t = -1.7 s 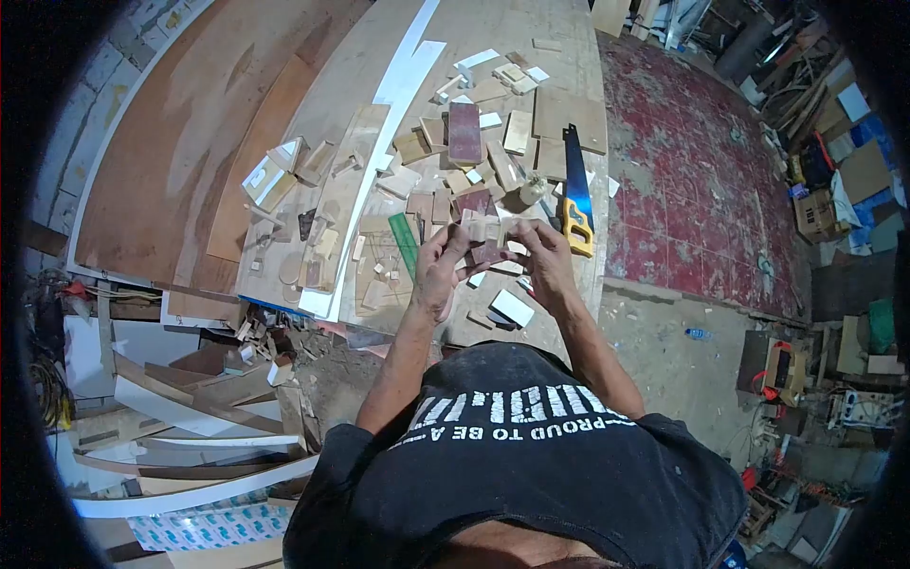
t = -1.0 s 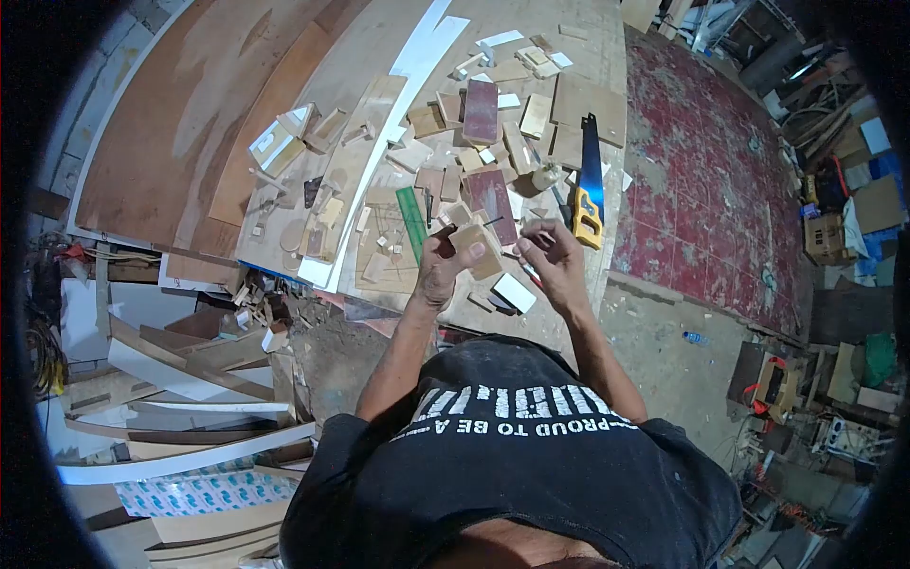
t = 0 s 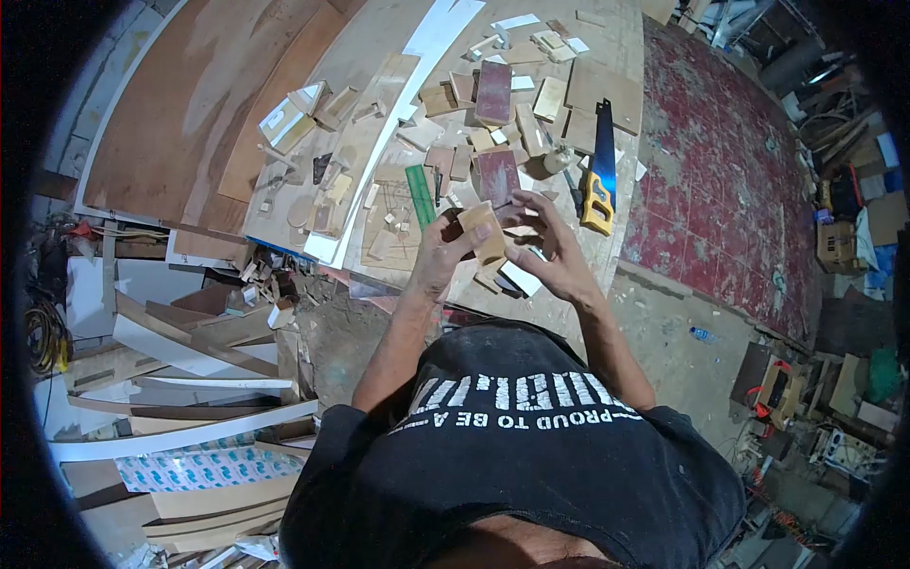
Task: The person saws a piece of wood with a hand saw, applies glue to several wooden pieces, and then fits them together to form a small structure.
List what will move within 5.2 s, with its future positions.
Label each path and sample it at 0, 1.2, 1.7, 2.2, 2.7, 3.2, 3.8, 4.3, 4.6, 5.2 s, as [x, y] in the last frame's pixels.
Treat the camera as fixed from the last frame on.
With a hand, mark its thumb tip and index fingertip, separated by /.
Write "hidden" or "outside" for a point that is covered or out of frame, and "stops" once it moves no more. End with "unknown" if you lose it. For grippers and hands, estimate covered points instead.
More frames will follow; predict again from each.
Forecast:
small wooden house model: [482, 232] [372, 211] [356, 128] [353, 132] [352, 126] [391, 199] [408, 232] [421, 248] stops
thin dark stick tool: hidden hidden hidden hidden hidden [408, 180] [431, 222] [437, 226] [440, 228] [443, 219]
left hand: [486, 227]/[486, 214] [390, 215]/[364, 200] [362, 135]/[345, 121] [363, 138]/[350, 123] [367, 133]/[354, 117] [411, 221]/[398, 180] [425, 257]/[411, 219] [430, 258]/[425, 227] stops
right hand: [505, 256]/[515, 196] [531, 255]/[545, 227] [544, 272]/[565, 253] [530, 249]/[545, 233] [517, 224]/[527, 206] [412, 185]/[409, 174] [436, 220]/[439, 222] [447, 226]/[447, 228] [451, 230]/[449, 221] [455, 234]/[456, 229]

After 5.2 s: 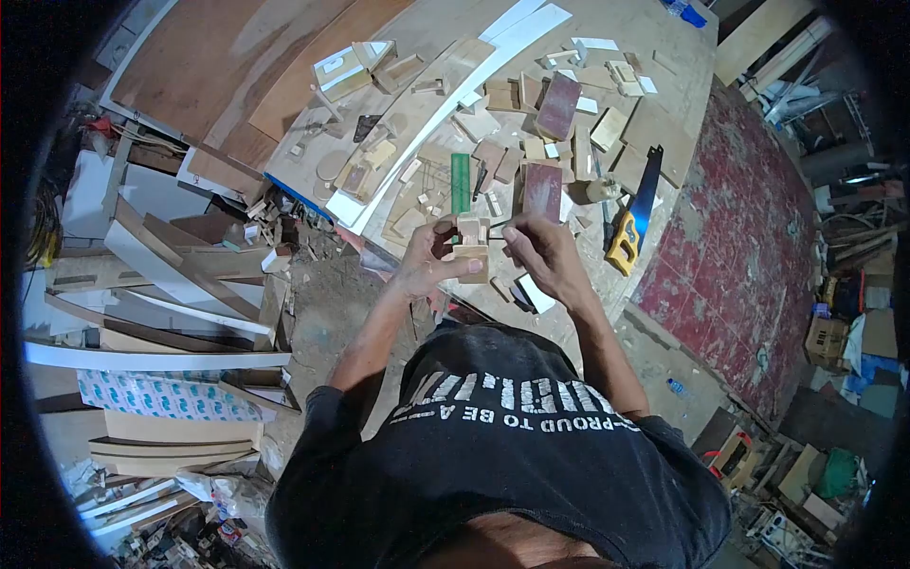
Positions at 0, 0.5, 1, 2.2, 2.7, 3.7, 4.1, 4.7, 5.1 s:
small wooden house model: [471, 250] [471, 255] [441, 257] [432, 248] [472, 216] [469, 205] [491, 210] [469, 201] [457, 175]
thin dark stick tool: [499, 225] [498, 226] [511, 232] [545, 231] [555, 242] [502, 220] hidden hidden hidden
left hand: [479, 267]/[479, 228] [478, 270]/[477, 231] [437, 267]/[442, 232] [401, 265]/[453, 218] [481, 214]/[479, 196] [478, 234]/[462, 190] [496, 246]/[473, 182] [469, 242]/[453, 173] [431, 181]/[436, 151]
right hand: [508, 243]/[509, 238] [504, 244]/[504, 242] [522, 230]/[519, 219] [553, 259]/[544, 227] [567, 249]/[557, 226] [509, 244]/[514, 218] [497, 237]/[492, 216] [477, 202]/[483, 215] [465, 160]/[468, 180]

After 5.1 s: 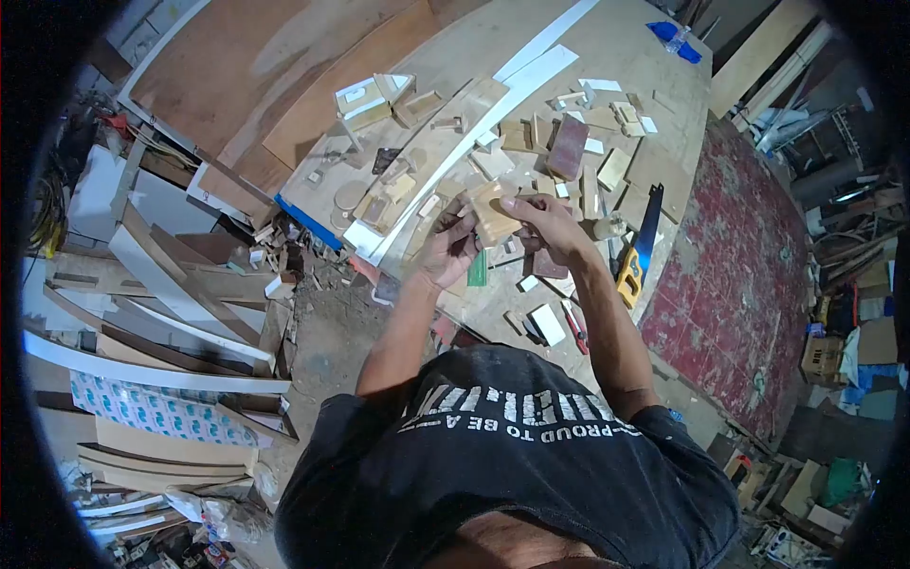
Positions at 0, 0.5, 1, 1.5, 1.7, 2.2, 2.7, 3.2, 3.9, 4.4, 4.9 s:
small wooden house model: [492, 212] [479, 162] [509, 157] [504, 156] [516, 166] [523, 178] [517, 181] [514, 181] [486, 173] [489, 172] [498, 174]
left hand: [467, 216]/[469, 188] [450, 168]/[480, 159] [476, 160]/[505, 157] [481, 166]/[492, 150] [495, 175]/[489, 145] [500, 168]/[494, 131] [495, 179]/[492, 146] [486, 181]/[486, 159] [483, 177]/[482, 163] [483, 172]/[487, 163] [500, 175]/[493, 161]
right hand: [504, 199]/[501, 217] [512, 199]/[519, 184] [510, 193]/[521, 190] [511, 191]/[519, 184] [524, 187]/[529, 162] [538, 196]/[540, 164] [540, 202]/[536, 166] [533, 206]/[530, 170] [512, 201]/[522, 168] [520, 198]/[536, 165] [524, 197]/[533, 173]

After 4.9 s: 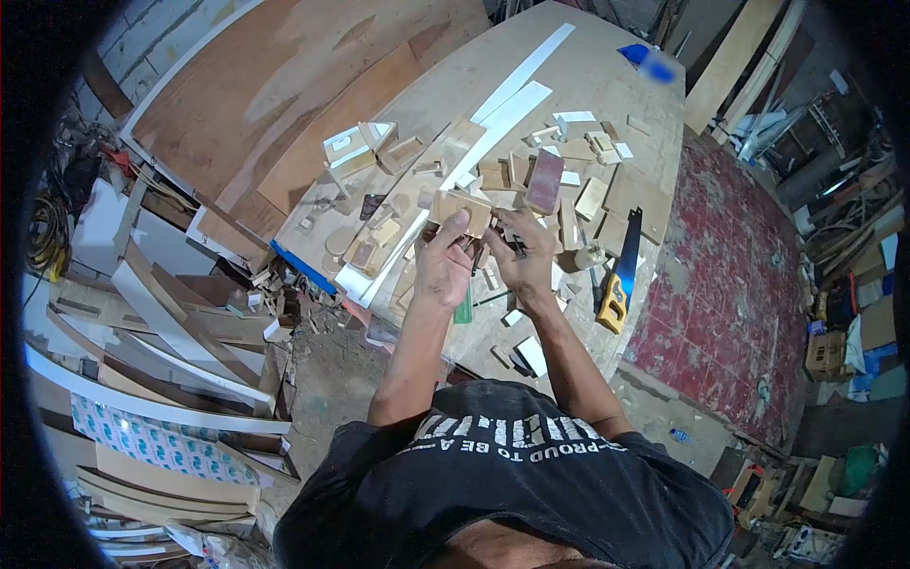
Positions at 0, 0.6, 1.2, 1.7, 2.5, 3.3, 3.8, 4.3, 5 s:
small wooden house model: [462, 215] [484, 225] [493, 196] [490, 205] [480, 218] [469, 232] [492, 246] [492, 271] [481, 262]
left hand: [462, 215]/[457, 203] [495, 242]/[472, 208] [472, 219]/[481, 203] [475, 221]/[473, 192] [483, 221]/[465, 190] [464, 246]/[456, 212] [497, 279]/[485, 213] [464, 258]/[480, 244] [482, 281]/[473, 247]
right hand: [488, 233]/[495, 211] [496, 243]/[502, 217] [498, 234]/[502, 211] [497, 239]/[504, 227] [496, 246]/[503, 225] [497, 257]/[498, 218] [515, 243]/[500, 225] [511, 265]/[494, 241] [521, 278]/[515, 253]

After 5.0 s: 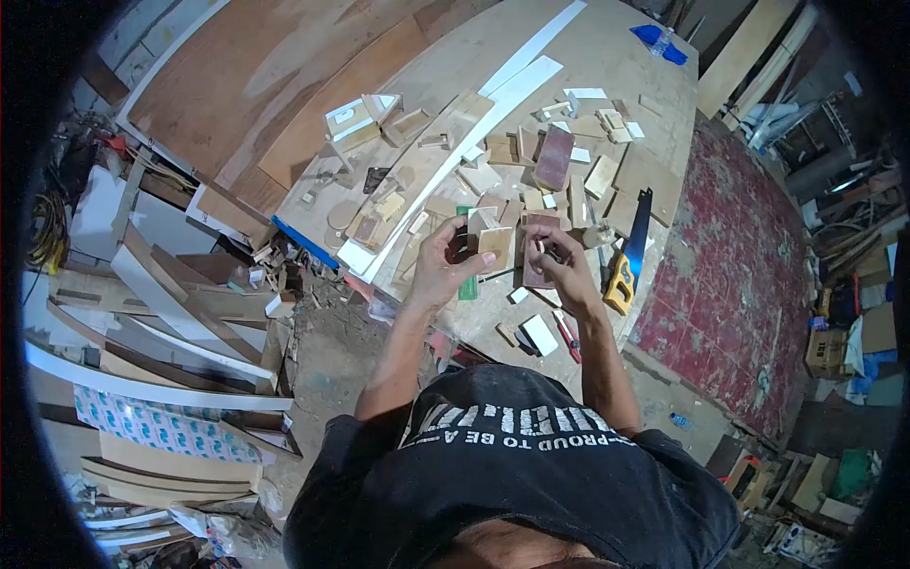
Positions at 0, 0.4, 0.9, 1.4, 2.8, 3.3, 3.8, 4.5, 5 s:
small wooden house model: [491, 239] [491, 245] [485, 243] [486, 249] [507, 241] [511, 244] [512, 243] stops
left hand: [491, 259]/[482, 223] [491, 256]/[485, 225] [479, 232]/[486, 236] [470, 222]/[484, 236] [487, 267]/[494, 250] [492, 270]/[499, 252] [494, 265]/[500, 253] [484, 261]/[495, 250] [492, 264]/[504, 252]
right hand: [531, 257]/[526, 230] [511, 276]/[498, 211] [506, 264]/[491, 217] [501, 257]/[492, 236] [506, 273]/[506, 211] [509, 278]/[510, 215] [511, 275]/[516, 212] stops

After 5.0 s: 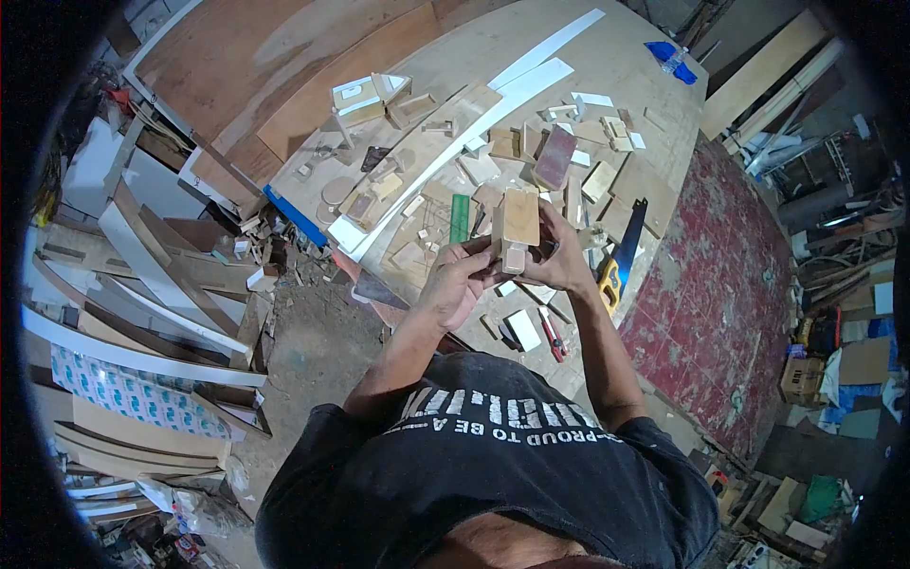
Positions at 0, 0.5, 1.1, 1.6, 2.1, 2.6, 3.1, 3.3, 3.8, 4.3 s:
small wooden house model: [518, 226] [519, 228] [501, 244] [505, 237] [503, 243] [512, 249] [517, 239] [517, 239] [509, 228] [523, 219]
left hand: [492, 250]/[504, 240] [488, 252]/[501, 239] [507, 262]/[501, 218] [514, 269]/[501, 219] [507, 277]/[497, 218] [516, 283]/[497, 202] [518, 271]/[499, 213] [521, 264]/[507, 209] [524, 250]/[504, 202] [518, 233]/[514, 191]
right hand: [514, 257]/[518, 201] [517, 258]/[519, 200] [513, 268]/[514, 207] [526, 268]/[518, 238] [523, 271]/[521, 215] [527, 278]/[535, 223] [534, 266]/[538, 213] [535, 267]/[535, 214] [531, 250]/[519, 214] [524, 235]/[543, 205]

